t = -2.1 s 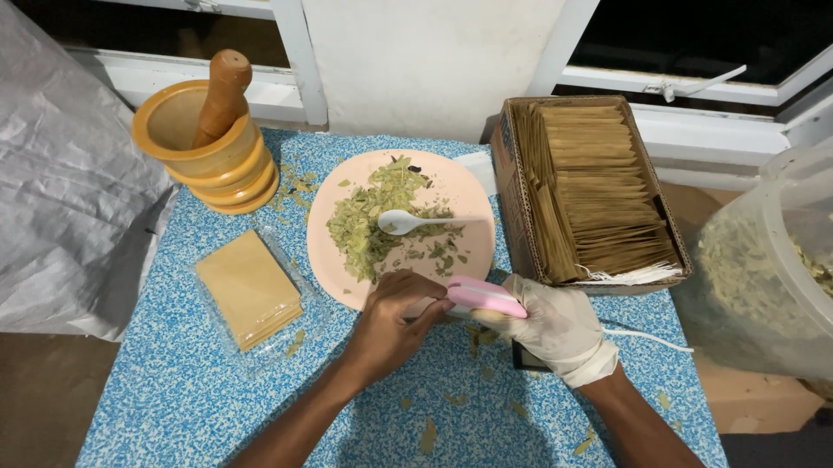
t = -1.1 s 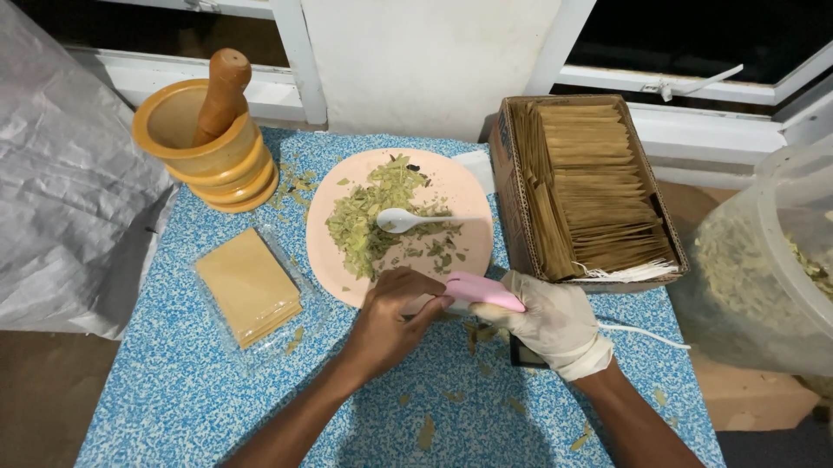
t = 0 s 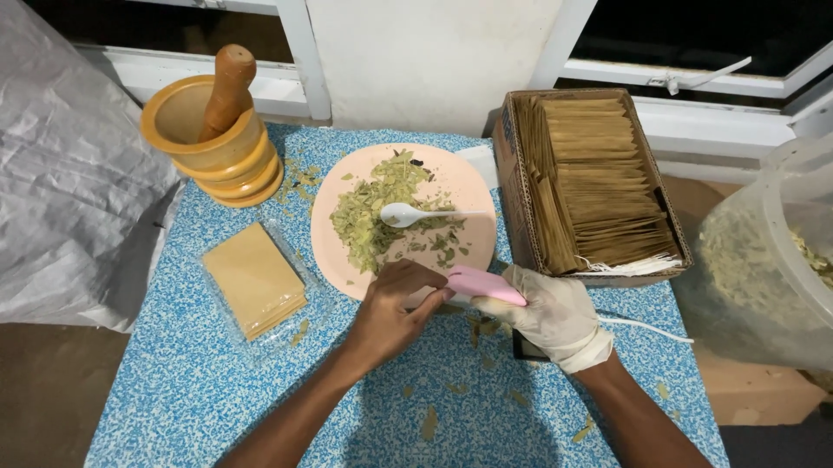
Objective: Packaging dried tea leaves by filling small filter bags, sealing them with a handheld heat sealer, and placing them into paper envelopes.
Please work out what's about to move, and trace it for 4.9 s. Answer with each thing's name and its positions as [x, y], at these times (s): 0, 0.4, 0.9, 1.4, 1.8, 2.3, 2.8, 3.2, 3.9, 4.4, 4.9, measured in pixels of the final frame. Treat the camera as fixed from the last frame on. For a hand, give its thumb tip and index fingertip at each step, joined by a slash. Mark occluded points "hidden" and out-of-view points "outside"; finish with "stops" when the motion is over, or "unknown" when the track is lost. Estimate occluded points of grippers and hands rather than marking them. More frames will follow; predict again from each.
pink handheld heat sealer: [501, 291] [501, 290] [500, 287] [606, 323] [634, 357] [616, 349] [629, 363] stops
white filter tea bag: [440, 298] [440, 297] [439, 295] [456, 286] [458, 285] [455, 281] [430, 257] [434, 265] [428, 274] [423, 282] [385, 246]
left hand: [448, 291]/[447, 285] [448, 292]/[447, 285] [448, 291]/[446, 285] [442, 289]/[441, 280] [443, 289]/[441, 282] [440, 287]/[439, 278] [423, 262]/[415, 258] [424, 261]/[417, 253] [433, 284]/[419, 254] [436, 290]/[435, 288] [393, 251]/[392, 257]
right hand: [479, 291]/[514, 296] [479, 290]/[514, 294] [483, 295]/[517, 301] [577, 352]/[593, 297] [603, 373]/[635, 319] [585, 354]/[637, 312] [410, 279]/[428, 247] [425, 271]/[431, 257] [424, 281]/[412, 271] [423, 286]/[413, 279] [416, 288]/[428, 278]

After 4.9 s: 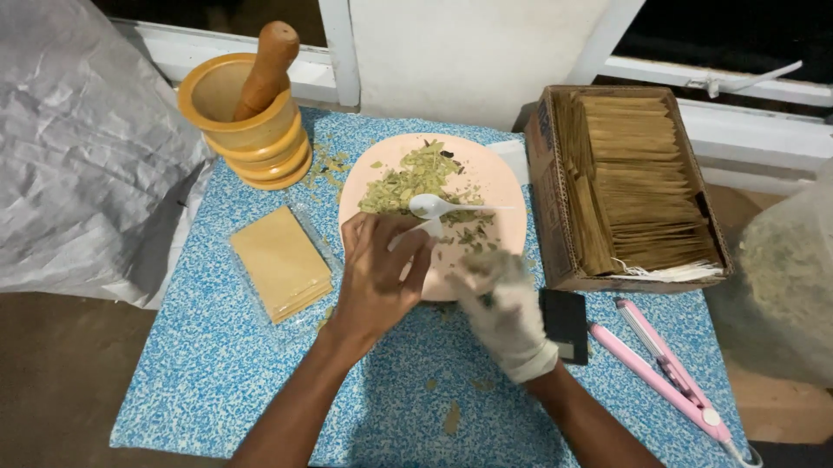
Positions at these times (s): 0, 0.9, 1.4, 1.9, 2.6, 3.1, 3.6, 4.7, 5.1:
white filter tea bag: [420, 235] [404, 222] [407, 226] [399, 221] [392, 217] [398, 226] [429, 248] [446, 268] [457, 269]
brown paper envelope: hidden hidden hidden hidden hidden [365, 349] [450, 325] [488, 324] [491, 332]
left hand: [427, 241]/[426, 247] [406, 228]/[405, 232] [411, 230]/[410, 232] [398, 224]/[401, 227] [392, 214]/[391, 221] [395, 225]/[399, 230] [440, 254]/[432, 255] [461, 277]/[452, 276] [471, 286]/[465, 278]
right hand: [445, 281]/[457, 271] [363, 301]/[355, 299] [403, 286]/[400, 289] [382, 299]/[382, 309] [351, 310]/[357, 332] [400, 365]/[392, 349] [471, 293]/[466, 284] [498, 281]/[495, 271] [493, 282]/[492, 272]

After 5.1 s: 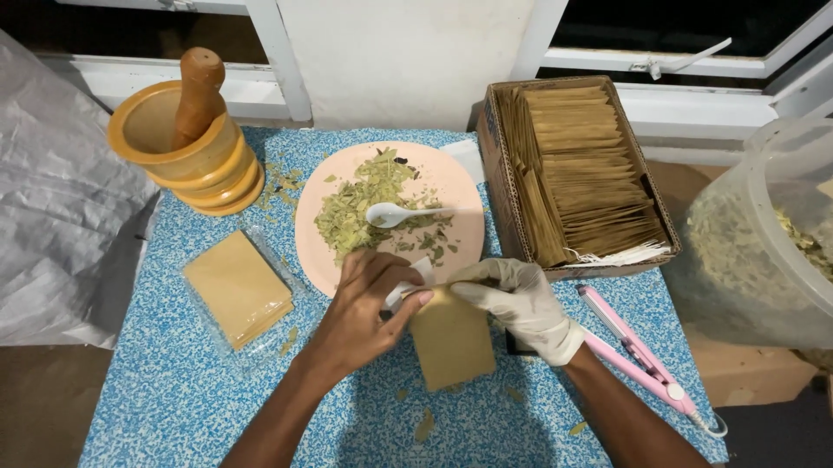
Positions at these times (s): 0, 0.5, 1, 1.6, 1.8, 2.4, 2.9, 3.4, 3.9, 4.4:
white filter tea bag: [411, 279] [416, 287] [417, 289] [425, 300] [428, 296] [435, 298] [437, 302] [380, 253] [386, 279] [399, 294]
brown paper envelope: [452, 338] [440, 336] [439, 343] [441, 347] [440, 346] [438, 349] [439, 355] [453, 304] [431, 225] [418, 260]
left hand: [427, 295]/[421, 287] [430, 297]/[426, 295] [433, 298]/[428, 296] [441, 307]/[437, 307] [441, 308]/[438, 310] [439, 313]/[440, 312] [440, 315]/[442, 315] [389, 261]/[387, 261] [403, 271]/[393, 268] [427, 290]/[413, 281]
right hand: [449, 288]/[449, 277] [436, 294]/[438, 281] [439, 295]/[437, 282] [463, 293]/[455, 303] [456, 289]/[450, 303] [447, 315]/[473, 315] [451, 313]/[462, 319] [489, 281]/[492, 284] [461, 269]/[466, 269] [443, 289]/[444, 291]

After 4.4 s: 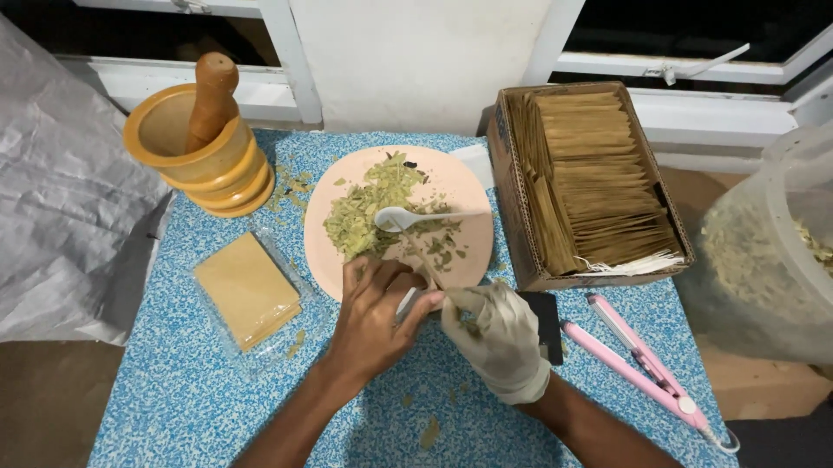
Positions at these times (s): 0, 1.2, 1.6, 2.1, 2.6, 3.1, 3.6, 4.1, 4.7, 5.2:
white filter tea bag: [407, 300] [411, 307] [378, 252] [361, 241] [354, 271] [355, 271] [358, 273] [358, 273] [380, 256] [380, 262]
brown paper envelope: [427, 266] [406, 265] [440, 239] [436, 246] [431, 254] [432, 248] [435, 249] [436, 248] [448, 254] [449, 258]
left hand: [436, 298]/[422, 287] [429, 295]/[430, 287] [400, 258]/[383, 254] [385, 251]/[374, 241] [368, 256]/[380, 253] [370, 253]/[381, 252] [376, 253]/[384, 255] [375, 254]/[384, 254] [385, 261]/[395, 261] [386, 262]/[395, 262]
right hand: [452, 297]/[453, 299] [453, 300]/[445, 278] [493, 262]/[495, 253] [497, 256]/[497, 242] [479, 255]/[486, 248] [473, 260]/[487, 249] [478, 257]/[490, 241] [477, 263]/[488, 240] [476, 252]/[481, 237] [488, 261]/[480, 250]

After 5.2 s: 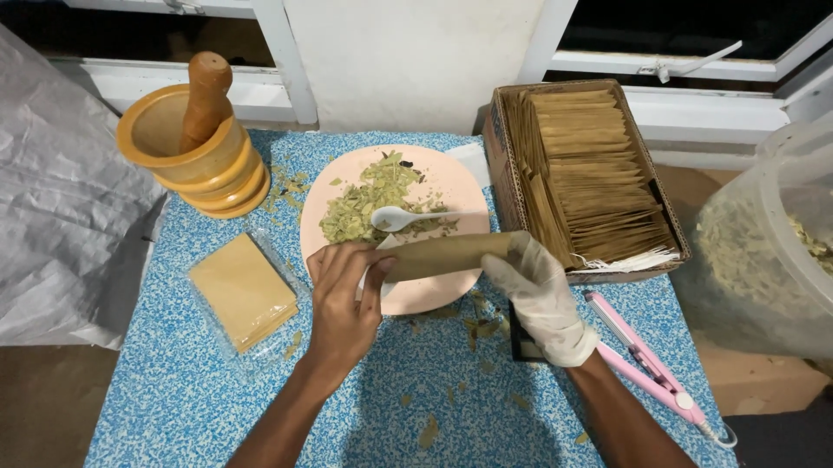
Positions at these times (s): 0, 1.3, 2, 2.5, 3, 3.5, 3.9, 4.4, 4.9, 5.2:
white filter tea bag: [377, 260] [372, 276] [371, 256] [373, 255] [371, 254] [368, 251] [369, 253] [366, 252] [360, 277] [362, 279]
right hand: [485, 258]/[477, 247] [494, 260]/[496, 246] [487, 267]/[484, 251] [478, 270]/[475, 250] [476, 286]/[470, 278] [466, 287]/[461, 272] [472, 280]/[464, 275] [520, 305]/[517, 293] [527, 306]/[518, 289] [516, 298]/[502, 273]

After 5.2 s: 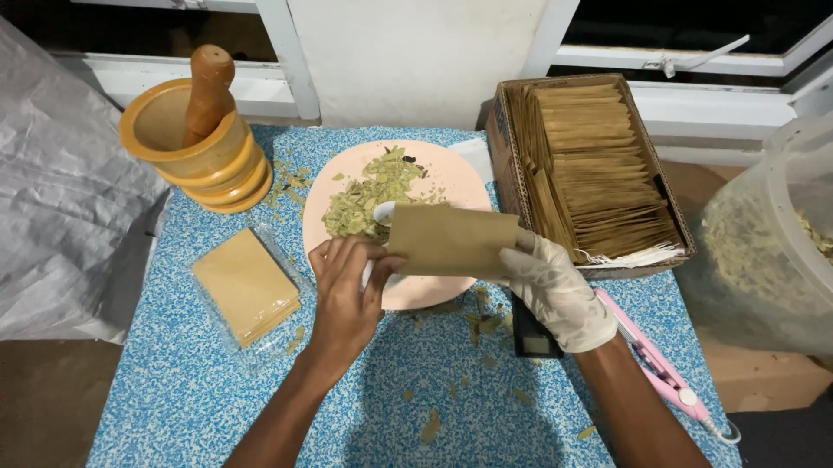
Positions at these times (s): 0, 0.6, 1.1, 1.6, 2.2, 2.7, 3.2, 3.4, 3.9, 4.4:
white filter tea bag: [367, 272] [363, 238] [426, 238] [447, 257] [434, 246] [439, 251] [430, 245] stops
brown paper envelope: [453, 242] [437, 251] [416, 284] [406, 297] [393, 288] [402, 293] [395, 287] stops
left hand: [399, 260]/[393, 262] [379, 249]/[373, 235] [452, 322]/[428, 247] [452, 344]/[447, 263] [451, 327]/[433, 252] [457, 337]/[437, 257] [456, 327]/[427, 250] [457, 326]/[425, 250] [454, 319]/[425, 249] [451, 313]/[420, 245]
right hand: [520, 293]/[507, 267] [500, 287]/[480, 245] [441, 308]/[426, 271] [449, 313]/[409, 267] [469, 301]/[446, 289] [463, 276]/[462, 266] [449, 286]/[440, 271] [447, 288]/[438, 272] [453, 302]/[444, 285] [452, 307]/[446, 291]

